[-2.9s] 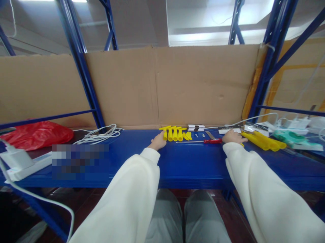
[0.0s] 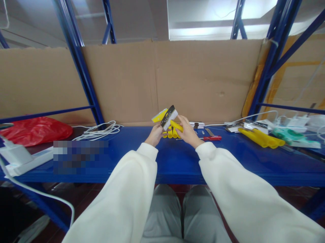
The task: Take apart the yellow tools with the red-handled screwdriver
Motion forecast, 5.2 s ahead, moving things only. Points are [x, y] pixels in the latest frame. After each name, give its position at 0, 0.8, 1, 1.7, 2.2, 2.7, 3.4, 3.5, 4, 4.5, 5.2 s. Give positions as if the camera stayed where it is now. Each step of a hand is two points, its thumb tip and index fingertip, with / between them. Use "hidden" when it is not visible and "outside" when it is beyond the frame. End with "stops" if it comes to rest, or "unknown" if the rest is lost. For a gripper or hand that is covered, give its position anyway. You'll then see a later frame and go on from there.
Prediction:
yellow T-shaped scraper: [174, 124] [173, 129] [174, 131] [172, 134] [172, 135] [157, 129] [158, 137] [159, 137] [161, 138] stops
black-and-white card sleeve: [169, 117] [169, 123] [170, 123] [170, 127] [170, 128] [175, 128] [190, 121] [194, 122] [196, 118] [195, 120] [194, 123]
left hand: [170, 123]/[168, 123] [170, 125]/[167, 124] [169, 124]/[168, 124] [164, 124]/[163, 123] [162, 119]/[162, 122] [149, 123]/[153, 123] [157, 126]/[159, 125] [158, 127]/[159, 125] [161, 129]/[163, 126] stops
right hand: [176, 128]/[174, 114] [172, 130]/[172, 113] [175, 124]/[180, 112] [173, 124]/[175, 128] [173, 123]/[176, 127] [178, 119]/[182, 125] [198, 120]/[198, 117] [201, 119]/[201, 118] [201, 116]/[201, 115] unknown

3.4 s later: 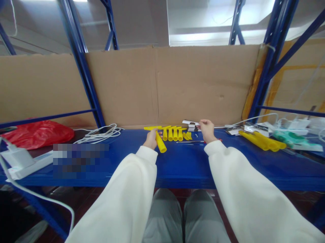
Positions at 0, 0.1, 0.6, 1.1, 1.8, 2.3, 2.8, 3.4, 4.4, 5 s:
yellow T-shaped scraper: [159, 140] [160, 140] [162, 141] [162, 142] [163, 143] [163, 143] [164, 145] [166, 149] [168, 149] [166, 142]

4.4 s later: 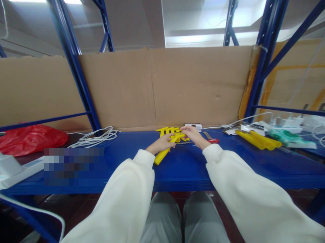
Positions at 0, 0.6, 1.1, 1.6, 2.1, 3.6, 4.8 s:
red-handled screwdriver: [210, 142] [210, 142] [210, 142] [204, 142] [200, 143] [197, 136] [195, 137]
yellow T-shaped scraper: [166, 151] [164, 144] [155, 141] [154, 144] [153, 147] [159, 148] [159, 149]
left hand: [175, 146]/[175, 133] [171, 139]/[175, 129] [160, 130]/[160, 128] [159, 135]/[160, 133] [161, 140]/[160, 138] [169, 141]/[171, 140] [168, 142]/[170, 140]
right hand: [180, 132]/[179, 129] [176, 128]/[175, 127] [193, 130]/[192, 131] unknown

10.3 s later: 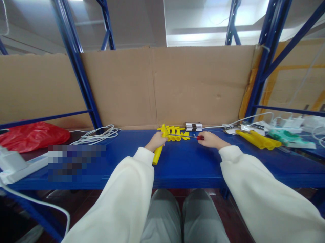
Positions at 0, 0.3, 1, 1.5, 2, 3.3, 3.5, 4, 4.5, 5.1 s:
red-handled screwdriver: [196, 138] [196, 138] [196, 138] [196, 138] [196, 138] [193, 144] stops
left hand: [165, 140]/[167, 140] [166, 140]/[167, 141] [166, 140]/[167, 141] [166, 140]/[167, 141] [166, 140]/[167, 141] [168, 139]/[171, 140] [170, 139]/[172, 139] stops
right hand: [199, 140]/[198, 141] [200, 141]/[199, 141] [200, 141]/[199, 142] [200, 140]/[199, 141] [202, 141]/[201, 140] [195, 146]/[195, 145] [192, 144]/[191, 142] [171, 135]/[171, 135] [174, 136]/[173, 137] [202, 136]/[202, 137]

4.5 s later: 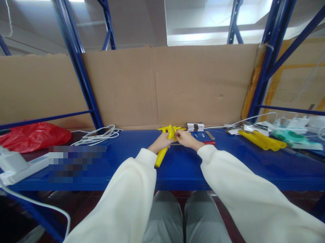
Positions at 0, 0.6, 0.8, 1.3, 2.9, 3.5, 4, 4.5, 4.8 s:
red-handled screwdriver: [206, 143] [206, 143] [206, 143] [206, 143] [206, 143] [206, 143] [195, 141] [195, 141] [195, 136]
yellow T-shaped scraper: [164, 150] [163, 150] [163, 150] [164, 149] [165, 139] [162, 143] [159, 145] stops
left hand: [173, 141]/[175, 142] [173, 141]/[174, 141] [172, 140]/[173, 141] [175, 140]/[175, 141] [172, 127]/[173, 128] [168, 130]/[169, 130] [166, 133]/[165, 130] [162, 136]/[158, 131] [162, 135]/[161, 130]
right hand: [176, 136]/[174, 137] [204, 136]/[204, 137] [204, 137]/[203, 139] [205, 135]/[203, 136] [198, 138]/[194, 138] [200, 134]/[193, 134] [197, 141]/[198, 142] [200, 143]/[199, 140] [198, 140]/[200, 136]

